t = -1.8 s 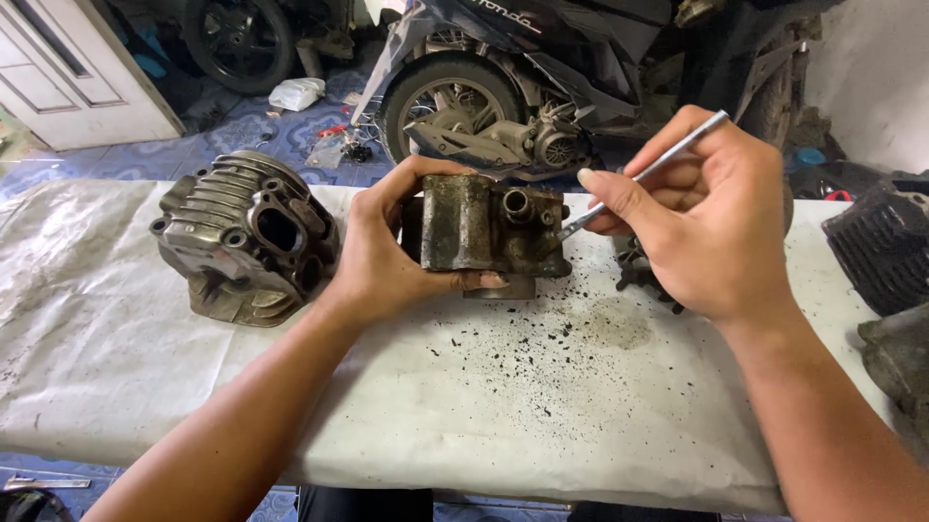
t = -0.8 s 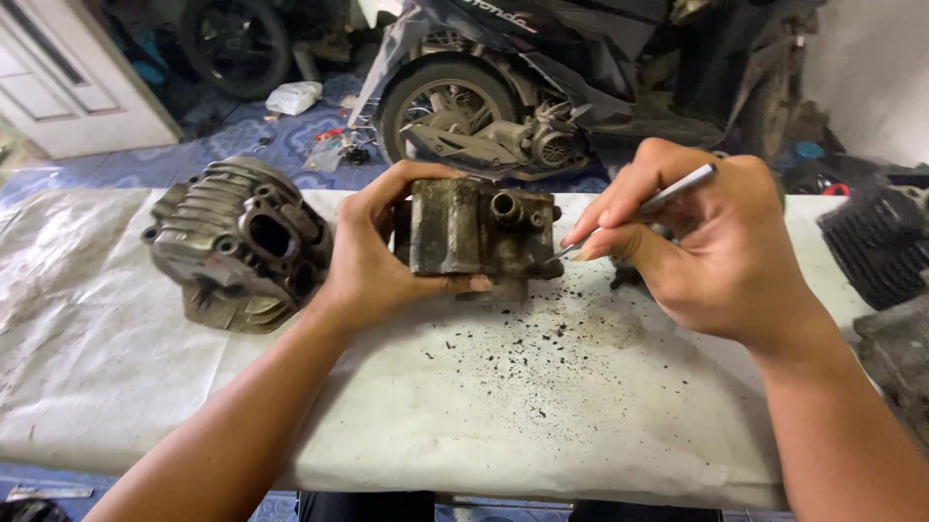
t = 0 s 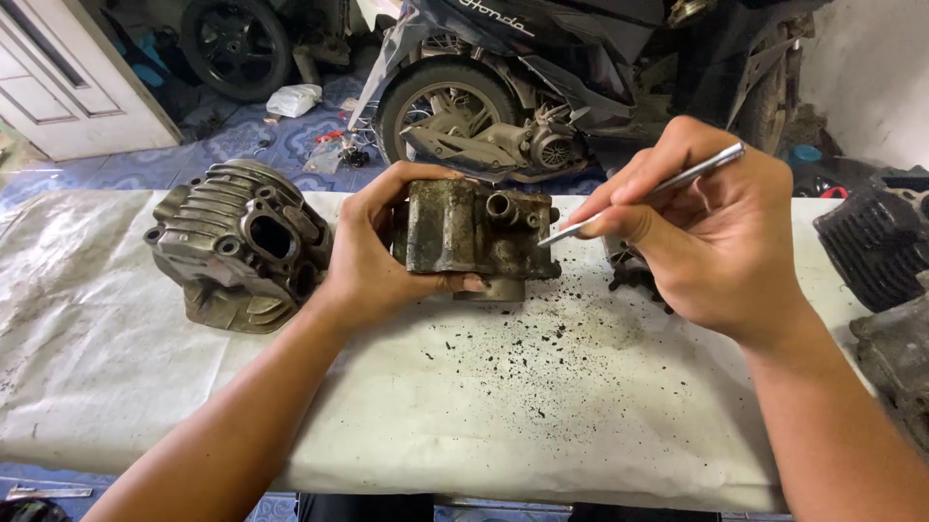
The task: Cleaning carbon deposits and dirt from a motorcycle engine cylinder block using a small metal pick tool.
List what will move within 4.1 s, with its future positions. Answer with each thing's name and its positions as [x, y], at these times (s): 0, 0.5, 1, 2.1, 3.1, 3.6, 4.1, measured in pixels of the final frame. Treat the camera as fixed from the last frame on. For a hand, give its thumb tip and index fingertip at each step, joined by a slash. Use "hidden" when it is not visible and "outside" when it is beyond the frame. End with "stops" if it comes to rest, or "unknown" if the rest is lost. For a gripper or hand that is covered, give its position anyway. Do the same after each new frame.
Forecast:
thin silver metal cleaning tool: [640, 196] [631, 216] [642, 190] [635, 203] [657, 221] [647, 241] [642, 234]
left hand: [480, 271]/[455, 181] [488, 278]/[463, 183] [486, 289]/[457, 183] [485, 285]/[455, 178] stops
right hand: [590, 223]/[620, 207] [568, 235]/[596, 232] [590, 217]/[620, 205] [581, 230]/[615, 220] [581, 238]/[641, 241] [576, 249]/[625, 268] [577, 241]/[627, 258]

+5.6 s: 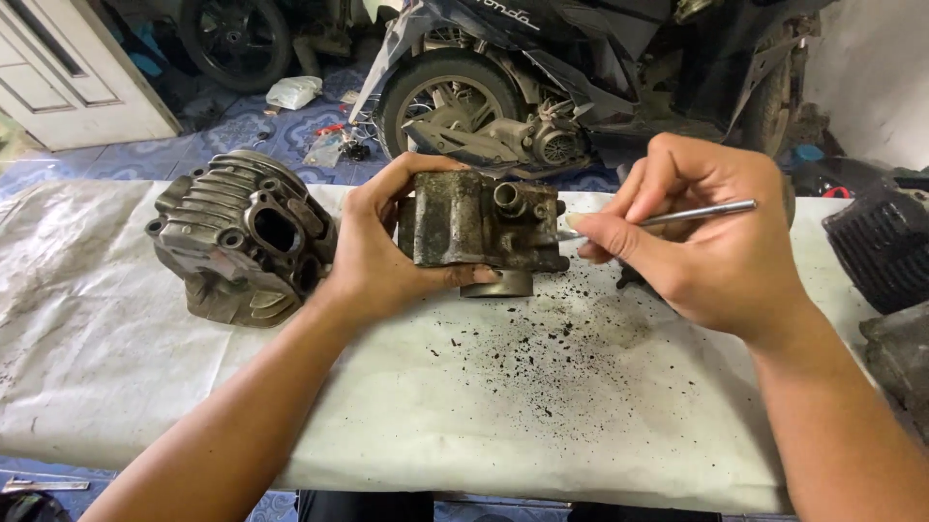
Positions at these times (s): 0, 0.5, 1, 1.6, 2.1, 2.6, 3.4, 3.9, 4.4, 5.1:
thin silver metal cleaning tool: [653, 220] [647, 226] [657, 225] [658, 223] [656, 210] [672, 216] [659, 227] [629, 258] [666, 236] [649, 223]
left hand: [498, 276]/[460, 172] [499, 281]/[460, 180] [498, 275]/[463, 181] [503, 277]/[458, 177] [507, 271]/[463, 178] [500, 270]/[464, 178] [505, 275]/[469, 178] [494, 285]/[465, 175] [488, 297]/[468, 175] [493, 302]/[475, 178]
right hand: [577, 223]/[645, 237] [582, 229]/[643, 246] [588, 225]/[657, 242] [587, 216]/[650, 241] [600, 221]/[655, 227] [617, 233]/[669, 243] [598, 233]/[655, 252] [576, 274]/[625, 283] [597, 255]/[657, 264] [600, 234]/[667, 239]

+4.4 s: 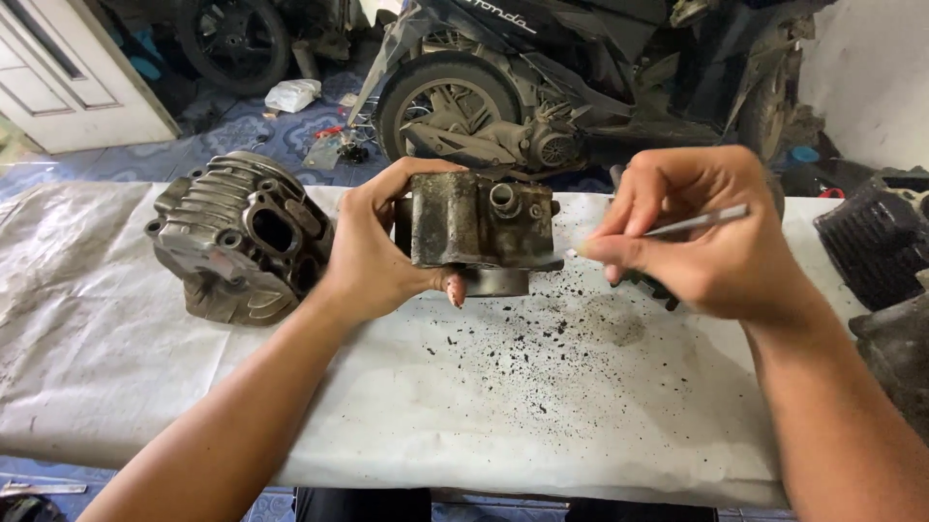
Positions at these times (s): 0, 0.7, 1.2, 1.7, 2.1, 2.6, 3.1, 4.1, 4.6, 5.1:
thin silver metal cleaning tool: [653, 232] [637, 220] [623, 221] [591, 257] [587, 271] [601, 265] [576, 271] [602, 253] [631, 233] [634, 198]
right hand: [587, 252]/[645, 260] [590, 231]/[654, 235] [580, 225]/[626, 246] [545, 245]/[589, 280] [542, 274]/[587, 301] [557, 266]/[593, 293] [544, 259]/[576, 299] [554, 259]/[602, 282] [595, 252]/[663, 250] [598, 168]/[643, 214]

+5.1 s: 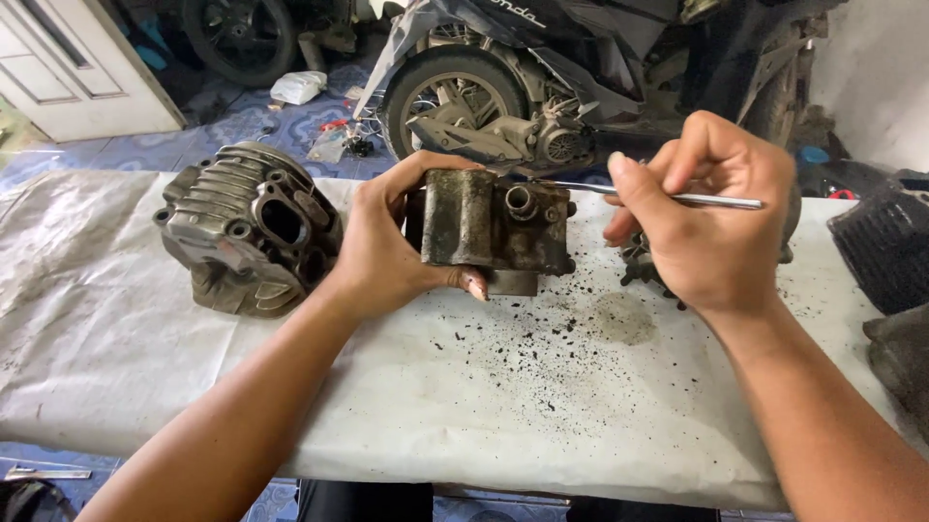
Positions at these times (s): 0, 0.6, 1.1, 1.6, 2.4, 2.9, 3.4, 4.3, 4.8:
thin silver metal cleaning tool: [653, 194] [681, 194] [667, 230] [658, 193] [676, 197] [606, 233] [638, 191] [676, 163] [678, 162]
left hand: [499, 282]/[475, 168] [497, 284]/[475, 170] [497, 279]/[475, 168] [498, 287]/[480, 174] [490, 295]/[479, 175] [490, 290]/[477, 173] [497, 286]/[478, 173] [497, 288]/[478, 175] [502, 301]/[483, 166]
right hand: [617, 162]/[662, 211] [634, 165]/[704, 220] [613, 225]/[673, 269] [614, 190]/[667, 206] [637, 179]/[679, 217] [588, 241]/[595, 245] [604, 177]/[628, 198] [650, 137]/[694, 154] [652, 137]/[695, 149]

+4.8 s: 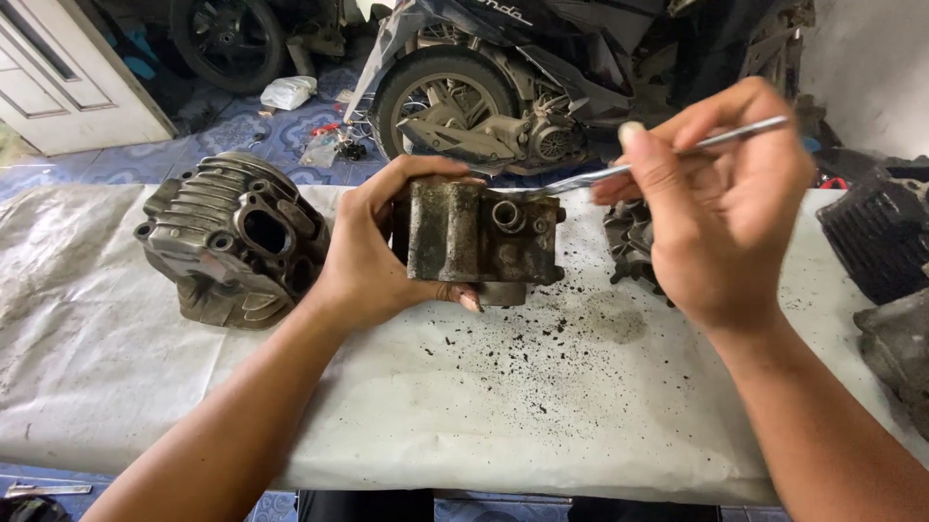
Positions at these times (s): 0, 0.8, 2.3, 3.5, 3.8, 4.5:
thin silver metal cleaning tool: [656, 160] [630, 93] [640, 122] [560, 171] [588, 151] [583, 182]
left hand: [486, 305]/[462, 169] [478, 306]/[446, 183] [490, 286]/[446, 182] [482, 295]/[466, 177] [480, 291]/[463, 174] [485, 281]/[463, 158]
right hand: [630, 135]/[673, 145] [595, 72]/[674, 54] [615, 101]/[676, 111] [520, 171]/[561, 167] [540, 143]/[583, 154] [552, 167]/[572, 192]

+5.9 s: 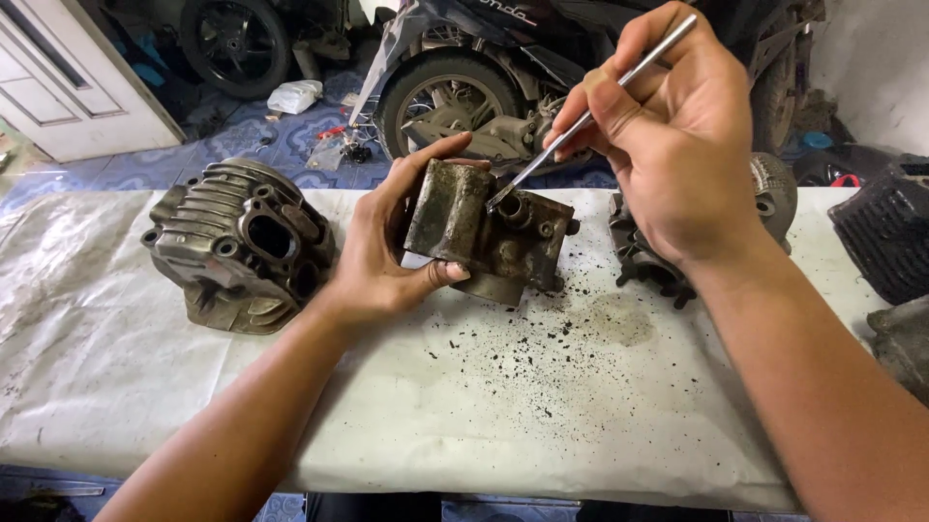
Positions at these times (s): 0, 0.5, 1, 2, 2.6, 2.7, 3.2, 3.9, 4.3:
thin silver metal cleaning tool: [591, 113] [572, 113] [604, 90] [544, 87] [532, 86] [555, 81] [571, 84] [587, 89] [607, 79]
right hand: [589, 78]/[614, 64] [555, 80]/[585, 60] [592, 48]/[633, 29] [538, 4]/[562, 33] [488, 69]/[490, 52] [525, 41]/[534, 48] [534, 66]/[568, 61] [550, 71]/[581, 72] [596, 35]/[624, 36]

